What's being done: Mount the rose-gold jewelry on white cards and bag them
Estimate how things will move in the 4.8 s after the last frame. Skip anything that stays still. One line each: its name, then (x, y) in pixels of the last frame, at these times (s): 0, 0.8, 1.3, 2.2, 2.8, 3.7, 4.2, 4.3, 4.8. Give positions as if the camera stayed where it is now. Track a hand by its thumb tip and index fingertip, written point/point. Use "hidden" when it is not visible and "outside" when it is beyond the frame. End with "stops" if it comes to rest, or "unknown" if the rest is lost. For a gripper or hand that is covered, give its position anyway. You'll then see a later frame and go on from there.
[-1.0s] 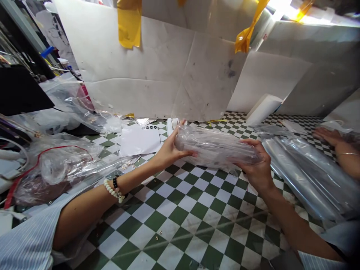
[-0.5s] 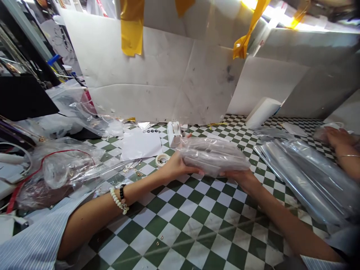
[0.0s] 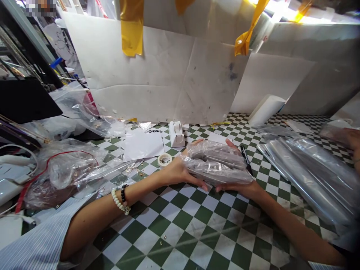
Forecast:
clear plastic bag of carded rose-gold jewelry: (217, 164) (220, 160) (215, 163) (216, 173) (213, 175) (218, 186) stops
left hand: (208, 191)/(205, 137) (208, 171)/(204, 142) (197, 143)/(188, 147) (186, 158)/(191, 151) (208, 197)/(216, 171) (274, 147)/(261, 136) unknown

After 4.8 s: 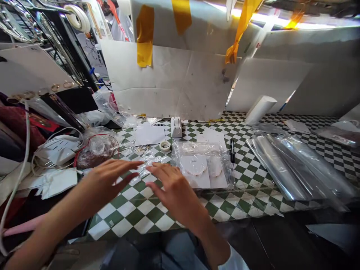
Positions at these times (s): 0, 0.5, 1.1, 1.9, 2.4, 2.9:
left hand: (134, 178)/(146, 165) (177, 191)/(182, 173) (170, 181)/(177, 179) (166, 182)/(178, 178) (174, 183)/(177, 170) (168, 182)/(172, 179)
right hand: (147, 184)/(144, 169) (181, 175)/(175, 166) (179, 177)/(174, 167) (203, 163)/(203, 155) (207, 164)/(218, 163) (201, 170)/(216, 160)

